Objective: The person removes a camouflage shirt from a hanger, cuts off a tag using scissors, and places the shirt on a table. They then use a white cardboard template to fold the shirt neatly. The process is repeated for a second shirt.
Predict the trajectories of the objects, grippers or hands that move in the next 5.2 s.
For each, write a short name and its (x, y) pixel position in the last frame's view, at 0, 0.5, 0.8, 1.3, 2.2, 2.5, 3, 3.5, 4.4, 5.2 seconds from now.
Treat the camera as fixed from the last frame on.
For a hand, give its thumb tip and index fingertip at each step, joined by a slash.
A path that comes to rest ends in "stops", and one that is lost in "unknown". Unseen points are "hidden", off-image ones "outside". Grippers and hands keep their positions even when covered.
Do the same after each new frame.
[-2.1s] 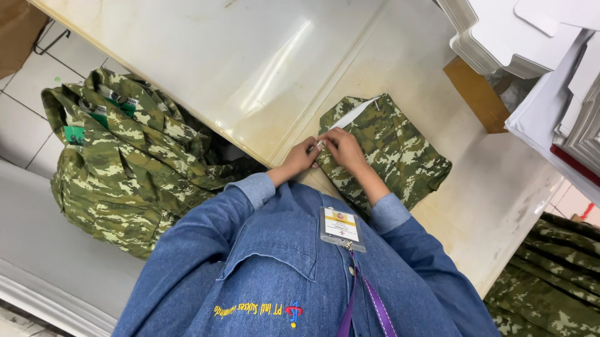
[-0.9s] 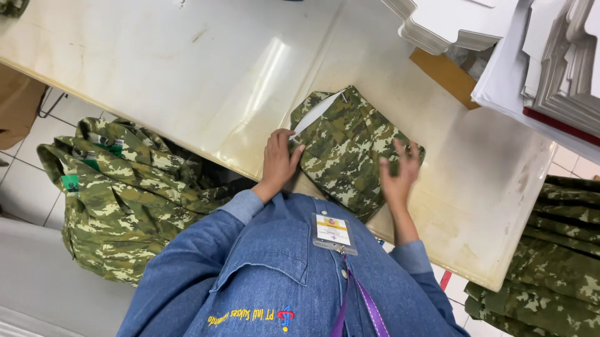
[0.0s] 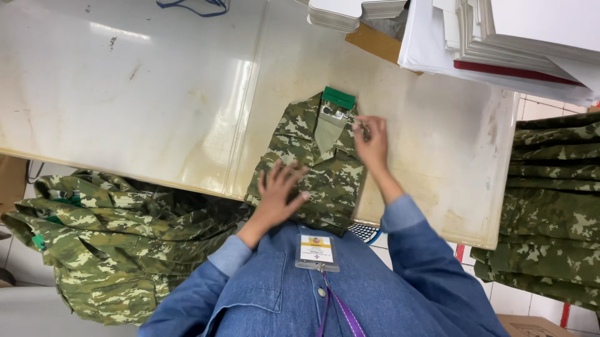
folded camouflage shirt with green tag: (312, 164) (313, 167) (296, 161) (171, 113) (89, 78) stops
long-sleeved camouflage shirt with green tag: (103, 270) (103, 270) (103, 270) (103, 270) (45, 296) (155, 210) (319, 170) (324, 168) (331, 170) (529, 183)
left hand: (303, 195)/(301, 172) (317, 211)/(318, 181) (297, 201)/(300, 175) (156, 245)/(143, 233) outside (2, 241)/outside (279, 199)/(277, 177) (290, 162)/(282, 139) (272, 127)/(267, 124) outside
right hand: (350, 132)/(352, 129) (356, 124)/(348, 132) (338, 177)/(354, 156) (200, 146)/(232, 128) (132, 297)/(142, 274) (298, 193)/(306, 204) (355, 183)/(358, 165) (368, 186)/(358, 186) (398, 146)/(404, 138) unknown

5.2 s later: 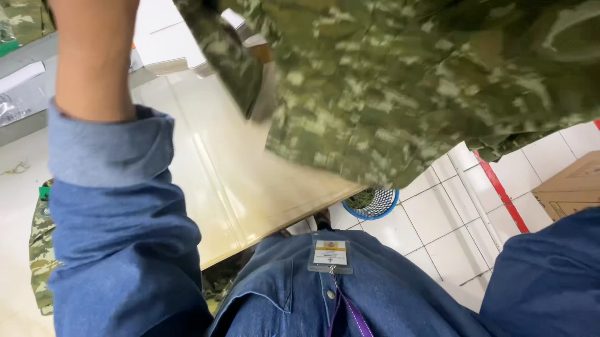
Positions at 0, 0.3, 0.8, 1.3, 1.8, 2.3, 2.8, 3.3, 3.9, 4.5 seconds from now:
long-sleeved camouflage shirt with green tag: (403, 84) (349, 142) (295, 149) (300, 144) (302, 149) (296, 145) (290, 150) (290, 150) (290, 150) (316, 133)
white cardboard folding template: hidden hidden hidden outside outside outside outside (283, 105) (277, 169) (274, 171)
left hand: outside/(109, 17) (178, 92)/(189, 98) (242, 194)/(229, 180) (242, 181)/(225, 168) (197, 188)/(175, 183) (235, 242)/(224, 230) (238, 220)/(233, 208) (217, 209)/(229, 191) (208, 210)/(196, 200) (186, 217)/(190, 208)

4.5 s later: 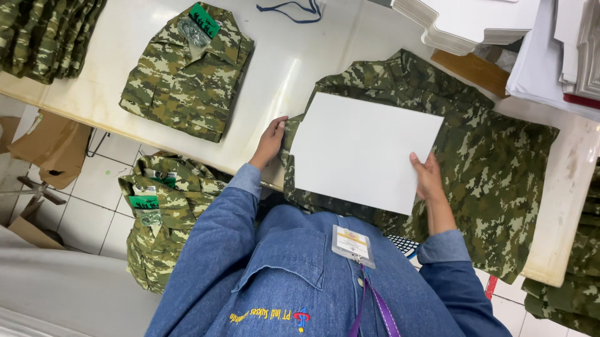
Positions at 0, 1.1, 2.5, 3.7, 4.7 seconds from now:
long-sleeved camouflage shirt with green tag: (455, 164) (444, 157) (420, 173) (403, 182) (395, 177)
white cardboard folding template: (364, 153) (345, 158) (343, 173) (331, 184) (303, 126)
left hand: (283, 127)/(289, 122) (313, 148)/(321, 122) (314, 166)/(318, 142) (314, 163)/(313, 158) (326, 169)/(316, 160)
right hand: (415, 159)/(420, 150) (388, 88)/(404, 83) (506, 152)/(504, 153) (420, 259)/(416, 260) (437, 138)/(414, 149)

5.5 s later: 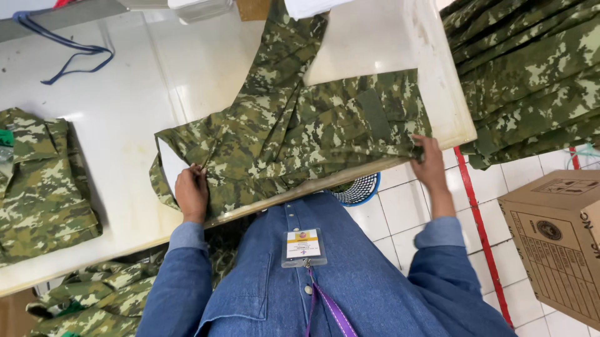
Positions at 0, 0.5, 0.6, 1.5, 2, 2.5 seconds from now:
right hand: (410, 163)/(412, 141) (397, 90)/(412, 77) (353, 68)/(369, 54) (248, 55)/(254, 49) (384, 116)/(377, 101) (333, 35)/(336, 12)

